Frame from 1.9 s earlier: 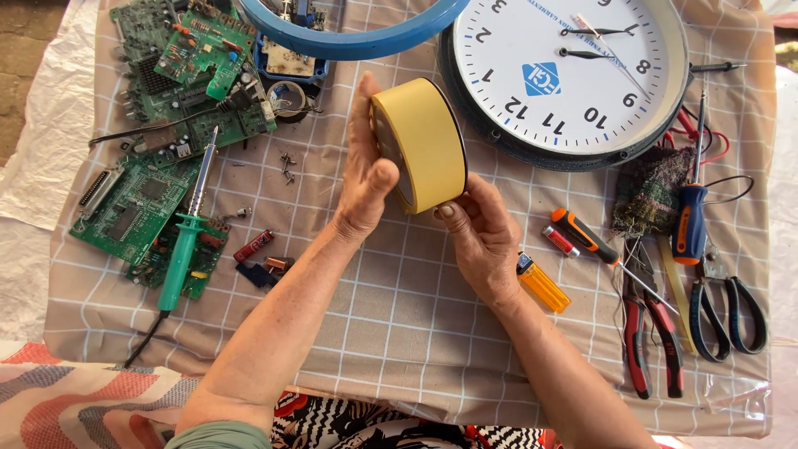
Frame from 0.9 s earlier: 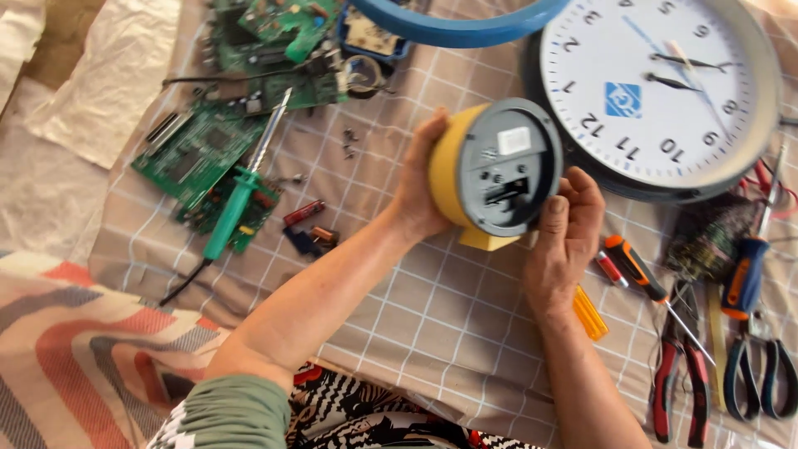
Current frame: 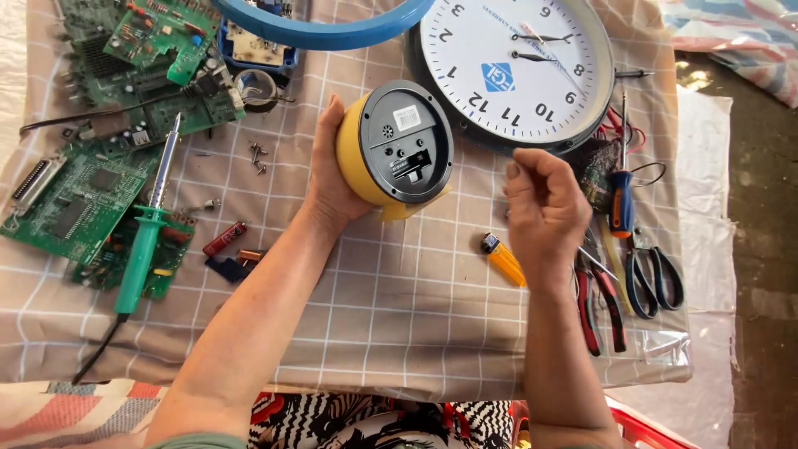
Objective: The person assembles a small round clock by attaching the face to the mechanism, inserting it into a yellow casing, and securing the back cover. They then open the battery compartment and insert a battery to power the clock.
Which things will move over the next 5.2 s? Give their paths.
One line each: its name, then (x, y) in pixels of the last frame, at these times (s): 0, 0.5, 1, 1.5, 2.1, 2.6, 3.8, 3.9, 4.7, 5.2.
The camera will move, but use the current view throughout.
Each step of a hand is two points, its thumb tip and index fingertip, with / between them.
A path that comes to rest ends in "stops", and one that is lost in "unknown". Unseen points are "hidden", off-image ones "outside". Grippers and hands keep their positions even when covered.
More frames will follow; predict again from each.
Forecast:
small yellow round clock: (395, 146) (400, 159) (402, 162) (400, 162) (406, 158) (409, 158) (397, 154) (399, 155) (408, 166) (412, 162)
red AA battery: (521, 219) (523, 219) (522, 230) (536, 180) (431, 173) (418, 178) (460, 165) (519, 151) (493, 183) (415, 189)
left hand: (335, 91)/(384, 103) (349, 101)/(395, 112) (347, 98)/(400, 106) (345, 103)/(404, 109) (351, 93)/(396, 105) (350, 99)/(403, 109) (334, 103)/(388, 115) (336, 104)/(385, 118) (353, 105)/(422, 106) (359, 86)/(411, 104)
right hand: (511, 166)/(517, 158) (517, 236)/(522, 223) (517, 236)/(524, 225) (536, 184)/(543, 130) (442, 174)/(450, 158) (434, 175)/(439, 161) (482, 174)/(486, 158) (540, 167)/(556, 140) (514, 174)/(511, 154) (437, 186)/(438, 175)

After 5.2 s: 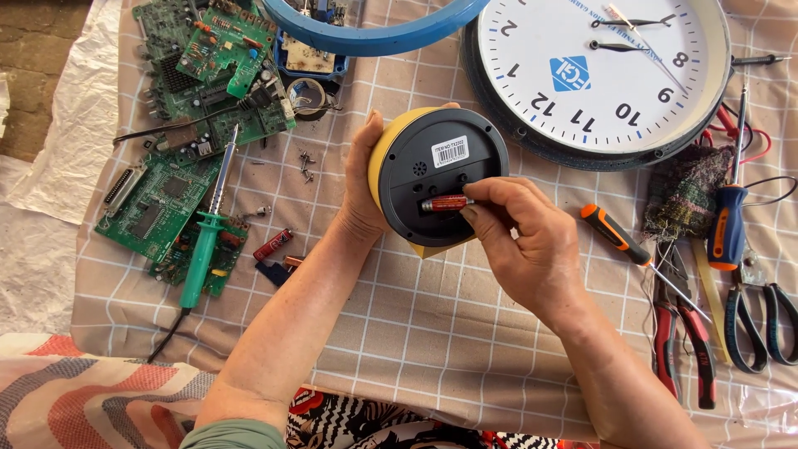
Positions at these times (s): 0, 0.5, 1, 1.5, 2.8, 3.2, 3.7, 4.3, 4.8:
small yellow round clock: (439, 178) (437, 175) (436, 175) (441, 182) (433, 168) (434, 151) (471, 130) (463, 130) (458, 129)
red AA battery: (446, 203) (444, 195) (441, 195) (446, 203) (442, 187) hidden hidden hidden hidden
left hand: (383, 96)/(438, 115) (382, 95)/(431, 111) (379, 99)/(421, 121) (396, 107)/(449, 118) (373, 112)/(431, 93) (387, 150)/(409, 84) (409, 124)/(398, 80) (404, 121)/(412, 88) (384, 108)/(406, 86)
right hand: (470, 202)/(472, 190) (462, 200)/(466, 197) (488, 176)/(520, 142) (455, 200)/(485, 145) (452, 194)/(522, 127) (410, 236)/(465, 157) (467, 181)/(506, 117) (468, 183)/(519, 98) (464, 183)/(517, 96)

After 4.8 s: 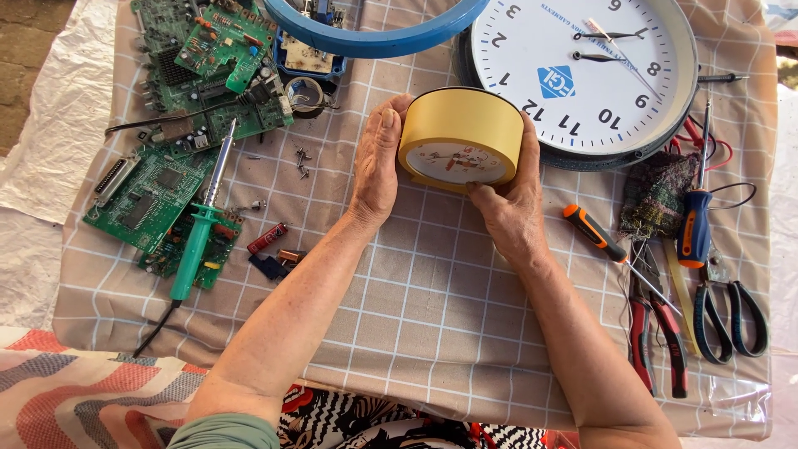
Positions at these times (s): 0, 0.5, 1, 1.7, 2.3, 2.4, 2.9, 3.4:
left hand: (391, 116)/(411, 96) (386, 113)/(411, 99) (385, 113)/(410, 100) (384, 113)/(411, 99) (389, 114)/(412, 99) (394, 116)/(413, 98) (440, 146)/(415, 91) (439, 145)/(417, 96)

